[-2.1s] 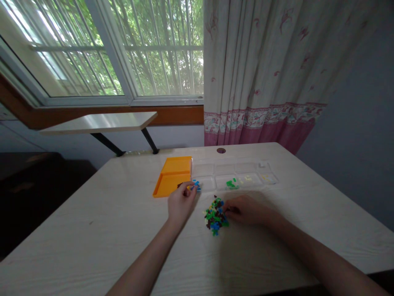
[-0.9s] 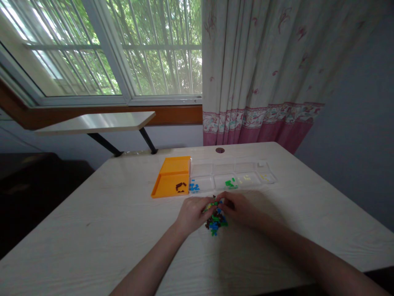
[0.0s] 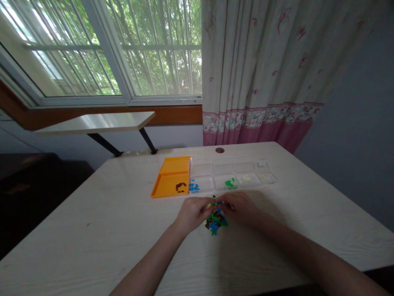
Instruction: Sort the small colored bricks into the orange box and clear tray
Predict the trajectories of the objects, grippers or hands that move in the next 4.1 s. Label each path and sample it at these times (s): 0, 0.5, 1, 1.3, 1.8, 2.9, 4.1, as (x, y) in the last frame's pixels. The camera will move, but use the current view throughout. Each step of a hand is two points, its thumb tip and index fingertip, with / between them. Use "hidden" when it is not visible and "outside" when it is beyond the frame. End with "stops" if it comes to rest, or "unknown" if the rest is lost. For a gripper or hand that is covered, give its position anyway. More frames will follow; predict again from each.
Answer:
small cream brick: hidden hidden hidden hidden hidden (216, 206) (235, 182)
left hand: (213, 207)/(214, 203) (206, 221)/(206, 217) (204, 218)/(207, 218) (207, 212)/(209, 213) (209, 204)/(208, 207) (215, 209)/(214, 211) (198, 206)/(205, 203)
right hand: (220, 207)/(217, 204) (236, 188)/(233, 185) (236, 188)/(232, 185) (234, 184)/(233, 181) (236, 181)/(234, 176) (219, 210)/(218, 210) (236, 184)/(235, 183)

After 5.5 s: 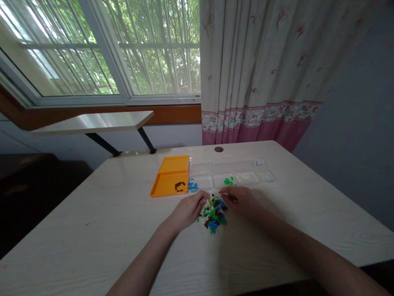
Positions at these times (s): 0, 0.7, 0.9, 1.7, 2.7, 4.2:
small cream brick: hidden hidden (214, 204) (225, 189) (233, 183) hidden
left hand: (206, 199)/(207, 203) (210, 205)/(213, 206) (213, 206)/(213, 206) (203, 200)/(207, 202) (200, 211)/(207, 210) (214, 203)/(214, 206)
right hand: (224, 196)/(220, 194) (217, 205)/(217, 204) (217, 205)/(217, 203) (227, 191)/(225, 191) (234, 185)/(233, 185) (216, 205)/(218, 204)

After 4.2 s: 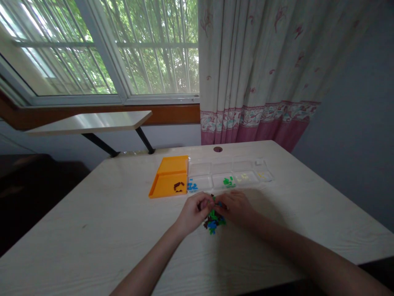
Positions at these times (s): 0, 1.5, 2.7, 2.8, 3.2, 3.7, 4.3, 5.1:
small cream brick: hidden hidden hidden hidden hidden (213, 201) (232, 182) hidden
left hand: (213, 204)/(213, 206) (196, 208)/(198, 211) (197, 205)/(199, 208) (201, 202)/(203, 205) (210, 202)/(212, 205) (208, 201)/(210, 205) (205, 210)/(209, 208) (208, 204)/(211, 206)
right hand: (215, 206)/(217, 204) (234, 183)/(232, 181) (222, 201)/(219, 202) (220, 203)/(217, 203) (215, 205)/(214, 202) (216, 204)/(216, 201) (234, 183)/(232, 182) (233, 179)/(232, 178)

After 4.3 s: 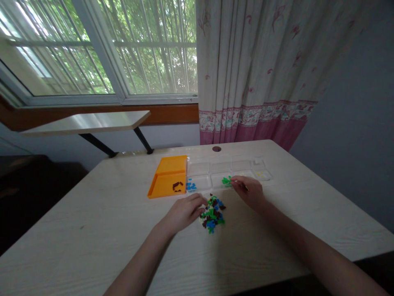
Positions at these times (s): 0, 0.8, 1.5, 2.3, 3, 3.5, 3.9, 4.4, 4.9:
small brown brick: hidden hidden hidden (212, 200) (194, 186) (190, 181) hidden hidden hidden
small blue brick: hidden hidden hidden hidden hidden hidden hidden (214, 201) (207, 193)
left hand: (203, 209)/(208, 207) (207, 203)/(210, 205) (211, 199)/(209, 198) (211, 201)/(212, 198) (194, 190)/(194, 186) (190, 187)/(190, 184) (175, 182)/(175, 178) (211, 203)/(216, 198) (205, 196)/(206, 193)
right hand: (232, 182)/(230, 181) (232, 179)/(230, 177) (213, 204)/(212, 201) (216, 201)/(214, 199) (220, 208)/(219, 206) (219, 209)/(218, 208) (219, 208)/(218, 206) (214, 201)/(216, 203) (216, 201)/(216, 203)

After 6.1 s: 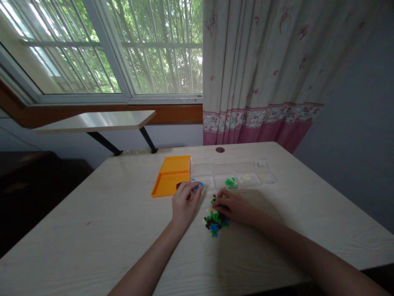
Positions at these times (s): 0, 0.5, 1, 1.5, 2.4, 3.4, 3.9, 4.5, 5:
small yellow brick: hidden hidden hidden hidden (234, 185) (238, 184) (251, 172) (264, 176) (264, 176)
left hand: (201, 188)/(200, 184) (196, 186)/(195, 178) (214, 205)/(217, 200) (213, 203)/(216, 201) (206, 198)/(212, 194) (206, 204)/(215, 200) (206, 204)/(211, 202) (206, 204)/(209, 205) (209, 199)/(215, 200)
right hand: (216, 209)/(214, 209) (218, 207)/(216, 208) (219, 197)/(219, 200) (218, 201)/(218, 202) (233, 185)/(232, 185) (238, 185)/(236, 184) (255, 173)/(253, 172) (266, 171)/(265, 170) (225, 199)/(223, 199)

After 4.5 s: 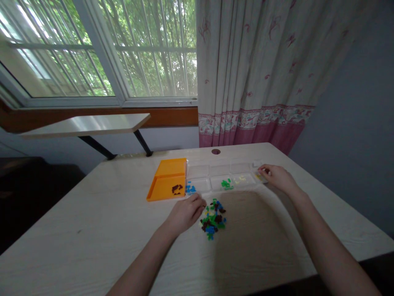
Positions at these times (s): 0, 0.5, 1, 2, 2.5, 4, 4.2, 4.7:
small brown brick: hidden hidden hidden (212, 203) (213, 202) (199, 192) (199, 192) (184, 183)
left hand: (202, 207)/(205, 207) (205, 201)/(211, 203) (212, 203)/(212, 205) (211, 203)/(212, 203) (211, 203)/(212, 202) (198, 195)/(198, 194) (198, 195)/(198, 193) (184, 186)/(184, 184)
right hand: (261, 171)/(259, 171) (221, 201)/(219, 201) (215, 207)/(213, 204) (215, 206)/(214, 203) (214, 206)/(214, 203) (220, 209)/(214, 208) stops

